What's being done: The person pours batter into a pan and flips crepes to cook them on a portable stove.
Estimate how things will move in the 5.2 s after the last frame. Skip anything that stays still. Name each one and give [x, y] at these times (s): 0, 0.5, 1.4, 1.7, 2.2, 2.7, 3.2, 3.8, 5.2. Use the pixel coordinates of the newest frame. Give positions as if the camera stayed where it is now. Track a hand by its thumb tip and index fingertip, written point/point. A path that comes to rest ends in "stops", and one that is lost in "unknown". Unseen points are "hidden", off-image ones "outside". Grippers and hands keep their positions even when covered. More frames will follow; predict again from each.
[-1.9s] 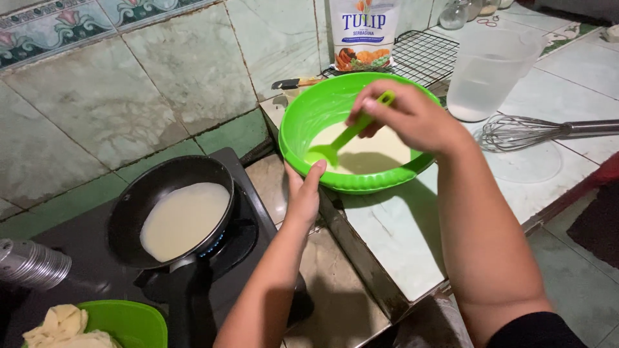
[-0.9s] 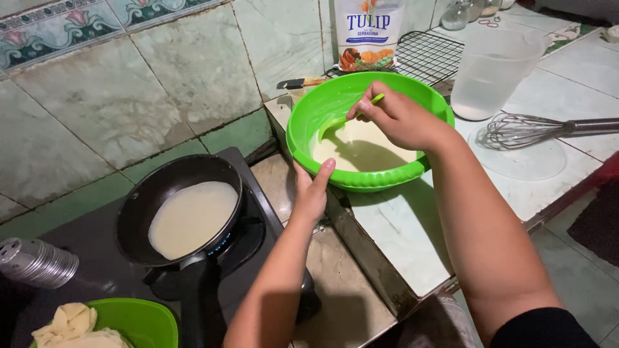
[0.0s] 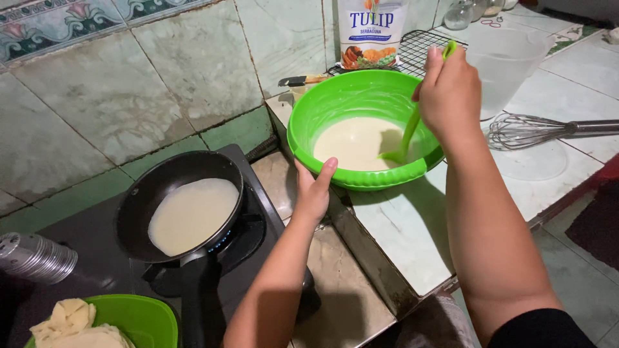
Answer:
green plastic ladle: [415, 118] [369, 115] [362, 101] [345, 109] [353, 133] [340, 121] [382, 105] [397, 120] [404, 98]
left hand: [333, 161]/[312, 139] [319, 160]/[301, 141] [317, 166]/[298, 143] [317, 165]/[297, 142] [315, 166]/[297, 141] [315, 165]/[297, 142] [316, 164]/[298, 141] stops
right hand: [431, 49]/[434, 66] [413, 73]/[403, 78] [366, 88]/[364, 89] [348, 101]/[345, 104] [373, 102]/[370, 113] [358, 109]/[358, 114] [380, 88]/[391, 91] [420, 73]/[413, 93] [410, 56]/[411, 75]

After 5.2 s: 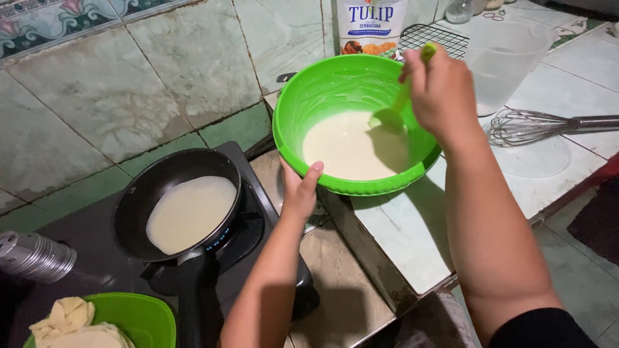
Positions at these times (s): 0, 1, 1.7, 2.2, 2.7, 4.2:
green plastic ladle: [404, 94] [394, 73] [422, 96] [416, 110] [403, 104] [400, 108]
left hand: [319, 165]/[298, 139] [324, 166]/[301, 140] [325, 166]/[300, 140] [319, 163]/[296, 139] [316, 155]/[296, 135] [306, 152]/[289, 137]
right hand: [410, 51]/[411, 70] [463, 25]/[436, 42] [460, 29]/[448, 56] [458, 51]/[443, 71] [456, 65]/[441, 69] [451, 72]/[439, 74]

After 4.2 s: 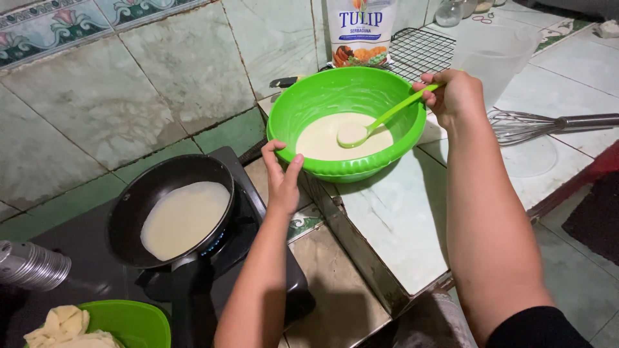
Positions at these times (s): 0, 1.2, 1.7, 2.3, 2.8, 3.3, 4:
green mixing bowl: [346, 124] [321, 137] stops
green plastic ladle: [389, 113] [323, 177] stops
left hand: [300, 158]/[282, 143] outside [192, 196]/[194, 180] [209, 182]/[207, 176] [260, 185]/[251, 187] [279, 184]/[271, 186] [282, 192]/[274, 191]
right hand: [439, 75]/[428, 77] [414, 95]/[408, 107] outside outside outside outside outside

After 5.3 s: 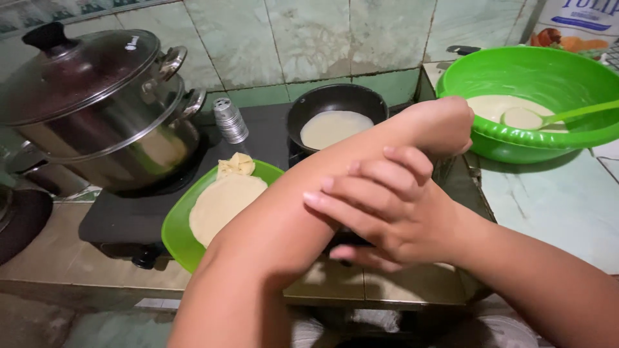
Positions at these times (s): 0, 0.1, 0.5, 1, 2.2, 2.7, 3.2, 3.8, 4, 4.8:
left hand: [438, 140]/[428, 139] [435, 138]/[426, 138] [424, 143]/[414, 144] [427, 145]/[417, 146] [426, 155]/[417, 154] [424, 149]/[419, 151] [424, 146]/[418, 151] [427, 143]/[420, 141] [397, 131]/[388, 128] [315, 141]/[304, 139]
right hand: [335, 242]/[311, 206] [323, 272]/[297, 207] [331, 290]/[299, 218] [337, 273]/[310, 216] [328, 233]/[304, 221] [321, 236]/[301, 230] [317, 225]/[305, 218] [320, 278]/[281, 231] [346, 237]/[316, 199] [265, 245]/[238, 206]

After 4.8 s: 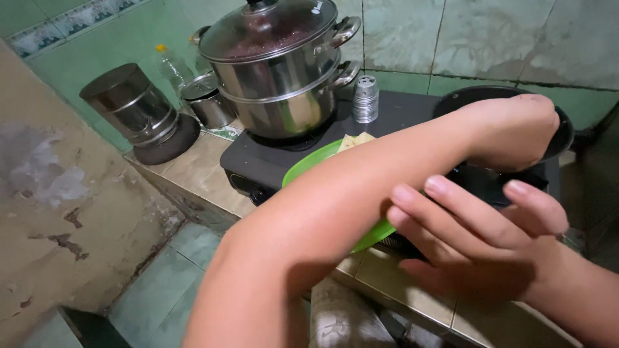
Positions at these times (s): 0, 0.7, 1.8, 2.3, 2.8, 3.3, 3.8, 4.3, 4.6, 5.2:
left hand: [460, 156]/[447, 150] [495, 151]/[481, 148] [353, 97]/[345, 91] [324, 106]/[317, 105] [334, 79]/[334, 88] [312, 130]/[307, 108] [349, 194]/[350, 185] [343, 184]/[357, 168] [343, 187]/[360, 164] [359, 195]/[373, 186]
right hand: [410, 249]/[400, 201] [383, 240]/[360, 204] unknown

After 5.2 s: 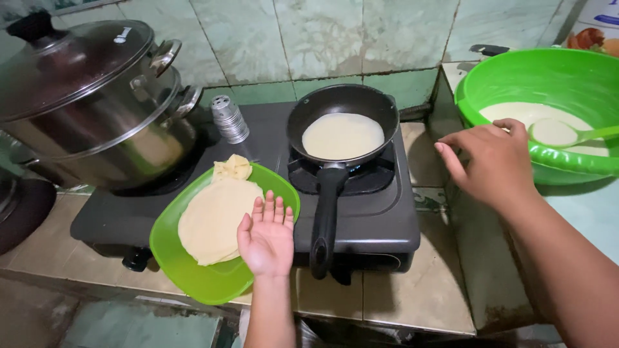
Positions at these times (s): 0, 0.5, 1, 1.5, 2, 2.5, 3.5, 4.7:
left hand: [245, 215]/[258, 201] [255, 214]/[262, 204] [262, 219]/[265, 197] [266, 218]/[267, 198] [269, 217]/[271, 199] stops

